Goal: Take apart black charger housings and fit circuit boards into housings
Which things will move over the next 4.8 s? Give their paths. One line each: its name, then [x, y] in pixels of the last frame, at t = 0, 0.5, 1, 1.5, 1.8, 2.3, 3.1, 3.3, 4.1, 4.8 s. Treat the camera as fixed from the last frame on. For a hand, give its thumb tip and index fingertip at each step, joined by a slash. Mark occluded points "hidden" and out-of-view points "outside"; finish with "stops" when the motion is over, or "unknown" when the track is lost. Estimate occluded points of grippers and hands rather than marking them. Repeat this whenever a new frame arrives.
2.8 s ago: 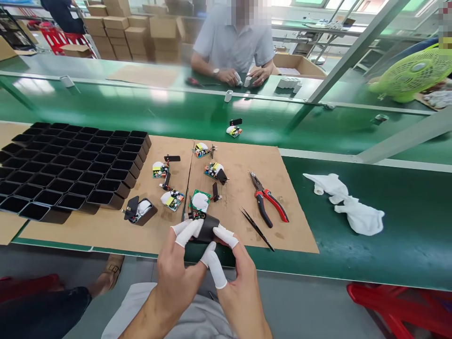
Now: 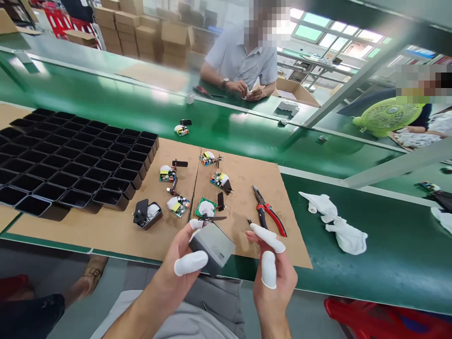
black charger housing with plug cap: [213, 248] [211, 287] [228, 274] [231, 248] [233, 246] [230, 245] [231, 242] [231, 242] [239, 237] [235, 235]
left hand: [205, 253]/[208, 227] [198, 308]/[228, 264] [228, 295]/[220, 244] [226, 260]/[235, 240] [230, 258]/[232, 236] [223, 256]/[229, 248] [224, 254]/[230, 249] [222, 256]/[231, 247] [219, 248]/[217, 235] [219, 247]/[217, 236]
right hand: [262, 247]/[254, 229] [239, 242]/[235, 229] [252, 243]/[243, 231] [237, 248]/[231, 222] [242, 250]/[243, 237] [238, 258]/[234, 241] [240, 259]/[232, 257] [242, 259]/[233, 252] [241, 248]/[237, 237] [238, 248]/[236, 232]

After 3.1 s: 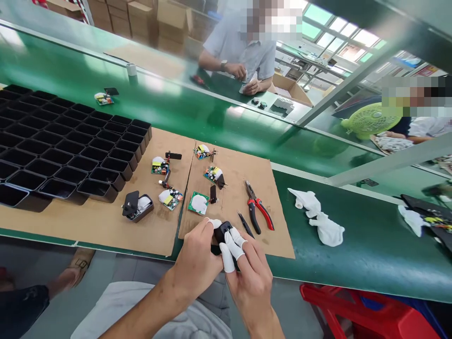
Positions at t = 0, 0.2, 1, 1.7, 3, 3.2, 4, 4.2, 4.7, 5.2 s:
black charger housing with plug cap: [222, 235] [219, 238] [223, 233] [217, 229] [215, 229] [219, 228] [222, 225] [228, 225] [238, 260] [235, 260]
left hand: [215, 247]/[221, 242] [212, 249]/[221, 241] [209, 241]/[208, 229] [210, 241]/[209, 230] [212, 241]/[208, 234] [213, 241]/[208, 235] [213, 241]/[210, 235] [211, 240]/[209, 237] [215, 257]/[223, 236] [228, 286]/[216, 234]
right hand: [229, 252]/[222, 250] [232, 252]/[223, 245] [231, 242]/[228, 231] [228, 241]/[227, 227] [234, 244]/[231, 229] [232, 243]/[227, 230] [236, 242]/[231, 230] [235, 240]/[229, 231] [219, 279]/[234, 279] [232, 254]/[218, 242]

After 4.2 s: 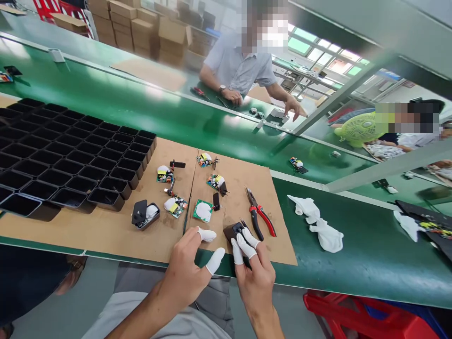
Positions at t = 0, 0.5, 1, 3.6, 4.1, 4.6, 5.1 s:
black charger housing with plug cap: [234, 232] [245, 264] [244, 264] [203, 124] stops
black charger housing with plug cap: [146, 216] [146, 216] [146, 216] [146, 216] [146, 216] [151, 215] [165, 229]
left hand: [215, 246]/[213, 243] [219, 263]/[226, 241] [234, 291]/[222, 240] unknown
right hand: [238, 246]/[232, 236] [224, 285]/[239, 283] [237, 260]/[222, 248] [222, 163]/[220, 158] [211, 221]/[205, 200] [214, 216]/[212, 213] [254, 239]/[249, 235]

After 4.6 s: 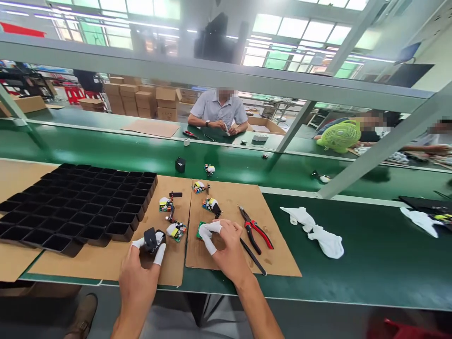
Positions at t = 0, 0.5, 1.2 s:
black charger housing with plug cap: [155, 241] [167, 252] [195, 255]
black tweezers: [253, 256] [250, 253] [213, 243]
left hand: [160, 247]/[150, 244] [170, 260]/[159, 272] [190, 249]/[192, 269]
right hand: [208, 233]/[205, 231] [248, 251]/[245, 250] [195, 258]/[193, 232]

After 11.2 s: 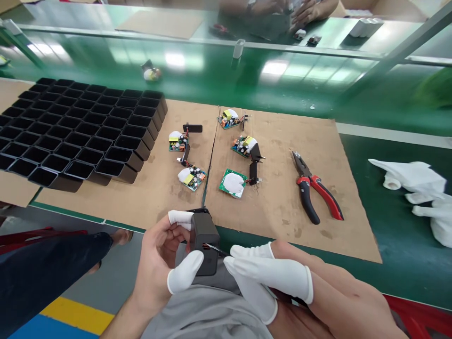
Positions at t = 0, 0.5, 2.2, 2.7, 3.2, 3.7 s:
black tweezers: hidden [249, 269] hidden [269, 252] [267, 246] [266, 246]

